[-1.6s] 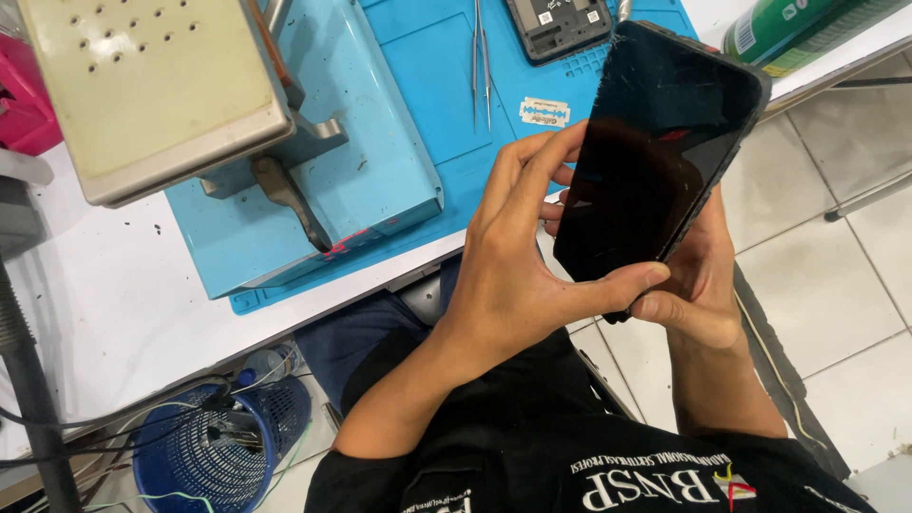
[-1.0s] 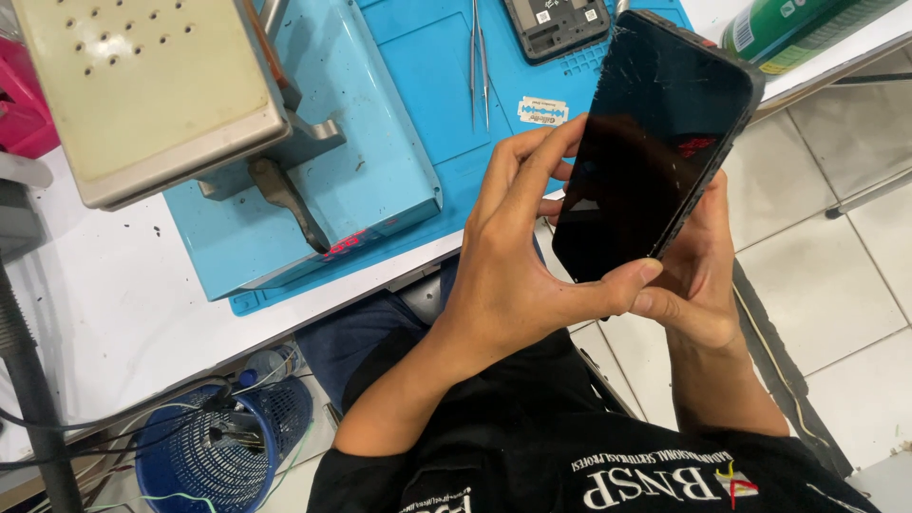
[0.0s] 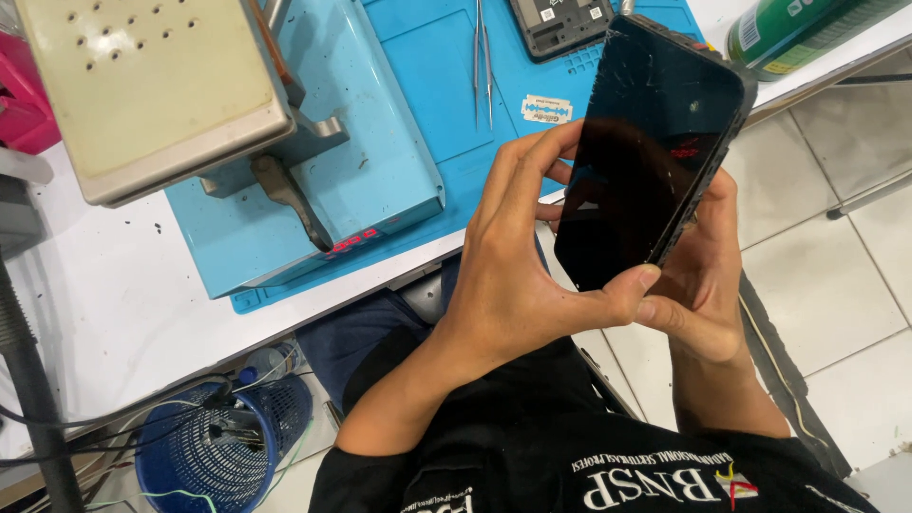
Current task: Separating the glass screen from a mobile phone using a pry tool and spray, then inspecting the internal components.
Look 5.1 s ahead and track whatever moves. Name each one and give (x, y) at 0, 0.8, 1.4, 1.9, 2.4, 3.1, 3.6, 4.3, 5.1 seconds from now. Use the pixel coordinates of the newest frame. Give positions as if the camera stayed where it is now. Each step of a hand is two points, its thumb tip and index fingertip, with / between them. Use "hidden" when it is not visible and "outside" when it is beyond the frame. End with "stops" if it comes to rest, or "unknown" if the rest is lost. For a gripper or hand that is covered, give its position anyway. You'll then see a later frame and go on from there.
black smartphone with cracked screen: (650, 154) (644, 154) (590, 172) (604, 173) (608, 177) (608, 180) (609, 178) (601, 166) (595, 162)
left hand: (644, 274)/(586, 126) (638, 278)/(580, 130) (600, 237)/(556, 125) (611, 259)/(559, 139) (614, 269)/(555, 144) (611, 272)/(547, 139) (613, 274)/(541, 140) (608, 262)/(524, 132) (611, 255)/(509, 133)
right hand: (634, 303)/(674, 161) (637, 302)/(672, 159) (594, 305)/(646, 144) (597, 307)/(653, 151) (597, 309)/(661, 153) (601, 315)/(663, 156) (598, 308)/(674, 151) (600, 297)/(732, 134) (590, 273)/(735, 135)

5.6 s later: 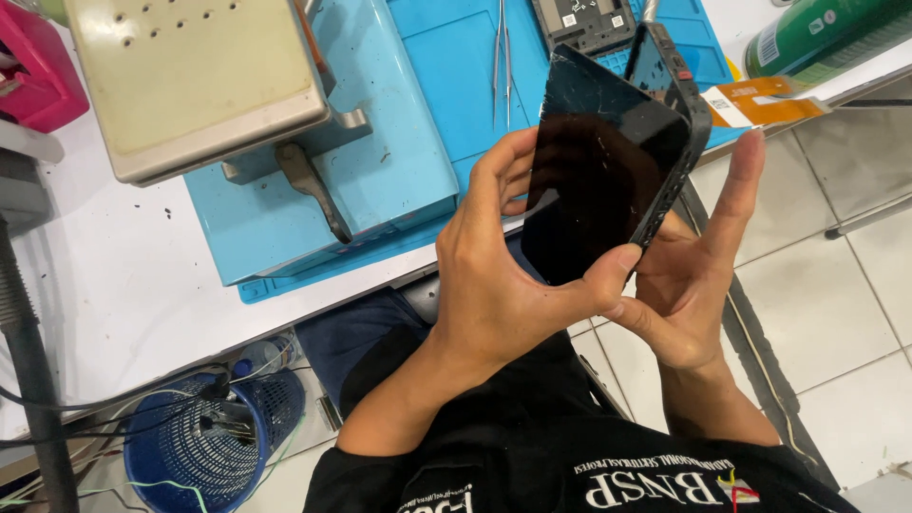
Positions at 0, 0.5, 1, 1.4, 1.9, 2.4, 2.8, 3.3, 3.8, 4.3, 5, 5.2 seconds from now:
black smartphone with cracked screen: (616, 160) (621, 181) (620, 187) (618, 187) (616, 183) (639, 179) (634, 184) (624, 190) (609, 198) (602, 201) (607, 206) (613, 207)
left hand: (625, 253)/(535, 132) (618, 271)/(559, 137) (616, 266)/(556, 140) (616, 266)/(554, 143) (613, 266)/(553, 147) (612, 265)/(556, 144) (607, 270)/(563, 144) (609, 275)/(565, 150) (612, 278)/(568, 152) (606, 278)/(569, 155) (612, 293)/(571, 156) (622, 288)/(572, 153)
right hand: (605, 290)/(764, 147) (614, 316)/(735, 156) (625, 324)/(645, 198) (623, 321)/(645, 198) (617, 317)/(638, 197) (625, 312)/(643, 223) (617, 317)/(644, 212) (610, 326)/(627, 214) (602, 333)/(621, 222) (594, 333)/(587, 232) (583, 336)/(587, 238) (591, 333)/(598, 243)

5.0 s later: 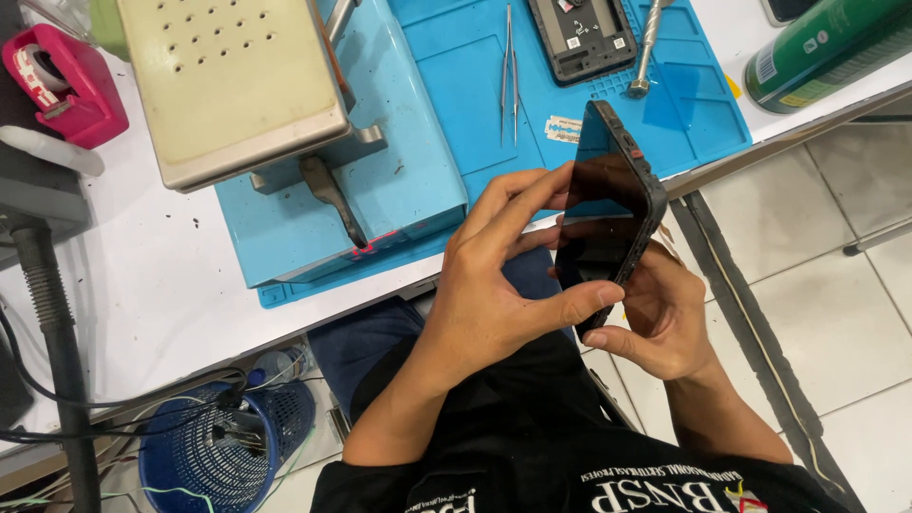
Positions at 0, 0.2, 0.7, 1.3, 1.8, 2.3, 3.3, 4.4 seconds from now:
black smartphone with cracked screen: (608, 214) (614, 215) (614, 222) (623, 202) (624, 196) (668, 310) (613, 264) (600, 265)
left hand: (611, 293)/(572, 166) (622, 289)/(574, 163) (623, 305)/(573, 159) (638, 345)/(542, 168) (614, 265)/(574, 198) (621, 323)/(624, 310) (604, 258)/(586, 208) (588, 252)/(571, 196)
right hand: (588, 341)/(592, 246) (596, 337)/(603, 251) (674, 326)/(591, 233) (678, 287)/(584, 224) (699, 265)/(609, 235) (654, 220)/(589, 218) (668, 260)/(640, 247) (603, 280)/(614, 246)

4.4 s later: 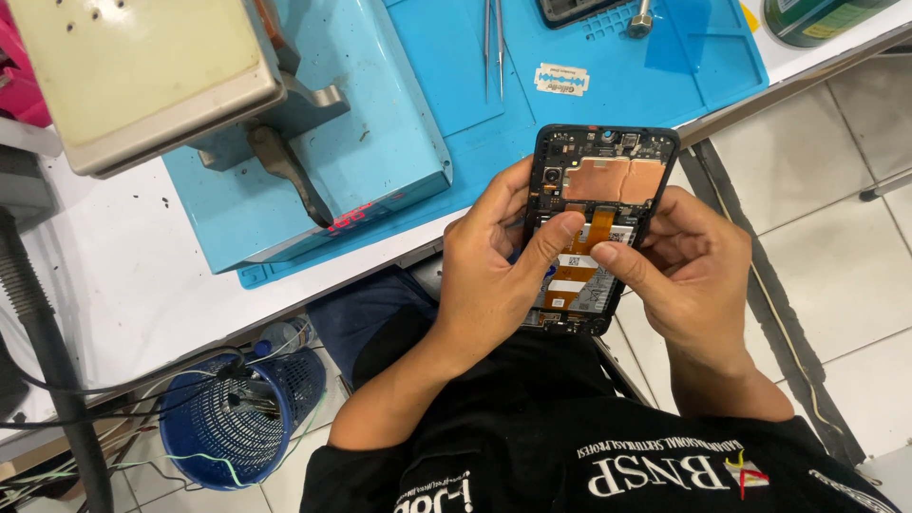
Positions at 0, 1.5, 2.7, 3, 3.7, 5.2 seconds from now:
black smartphone with cracked screen: (593, 231) (602, 247) (630, 299) (631, 308) (631, 307) (565, 244)
left hand: (578, 219)/(560, 155) (588, 259)/(574, 205) (584, 294)/(599, 266) (589, 293)/(598, 278) (579, 297)/(595, 280) (574, 239)/(556, 199)
right hand: (597, 247)/(610, 208) (607, 268)/(617, 229) (615, 285)/(637, 265) (612, 326)/(627, 270) (612, 298)/(626, 268) (564, 276)/(590, 227)

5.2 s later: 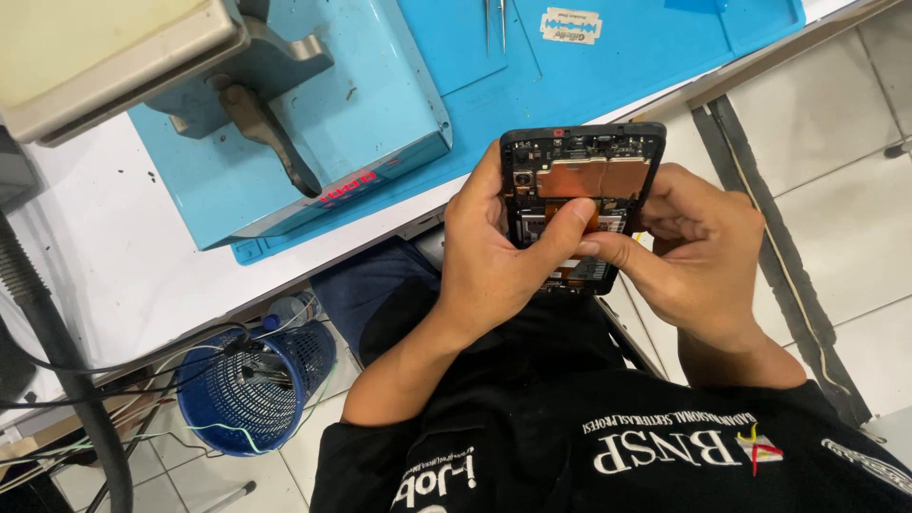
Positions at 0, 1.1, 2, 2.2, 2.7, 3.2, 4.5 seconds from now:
black smartphone with cracked screen: (574, 207) (600, 200) (577, 142) (575, 132) (561, 111) (573, 120) (564, 130)
left hand: (585, 201)/(565, 156) (591, 217)/(575, 178) (547, 129)/(570, 96) (472, 76)/(646, 75) (469, 45)/(627, 52) (479, 46)/(642, 58) (471, 61)/(630, 69)
right hand: (573, 242)/(602, 187) (659, 169)/(628, 155) (636, 200)/(605, 167) (656, 182)/(621, 164) (601, 257)/(631, 213) (607, 263)/(627, 223) (607, 256)/(622, 241)

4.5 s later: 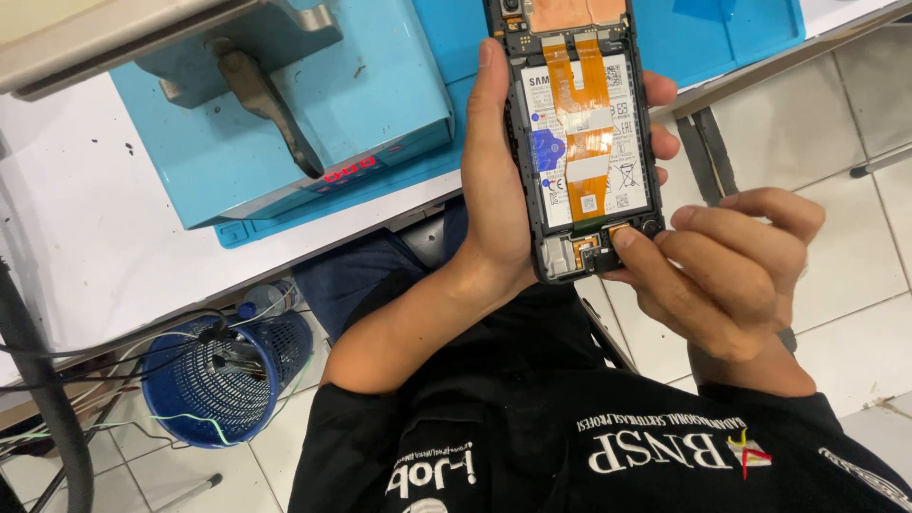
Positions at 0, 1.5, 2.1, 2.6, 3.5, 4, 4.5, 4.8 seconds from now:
black smartphone with cracked screen: (576, 125) (565, 132) (559, 132) (561, 130) (555, 133) (548, 139) (582, 97) (614, 80)
left hand: (486, 47)/(649, 67) (469, 56)/(640, 78) (455, 62)/(620, 60) (463, 62)/(628, 75) (452, 67)/(612, 69) (438, 72)/(610, 73) (565, 108)/(558, 16) (638, 196)/(584, 51)
right hand: (609, 255)/(624, 241) (618, 275)/(627, 243) (623, 269)/(629, 238) (615, 265)/(621, 238) (633, 248)/(615, 236) (613, 254)/(605, 249) (573, 287)/(616, 126) (586, 264)/(616, 121)

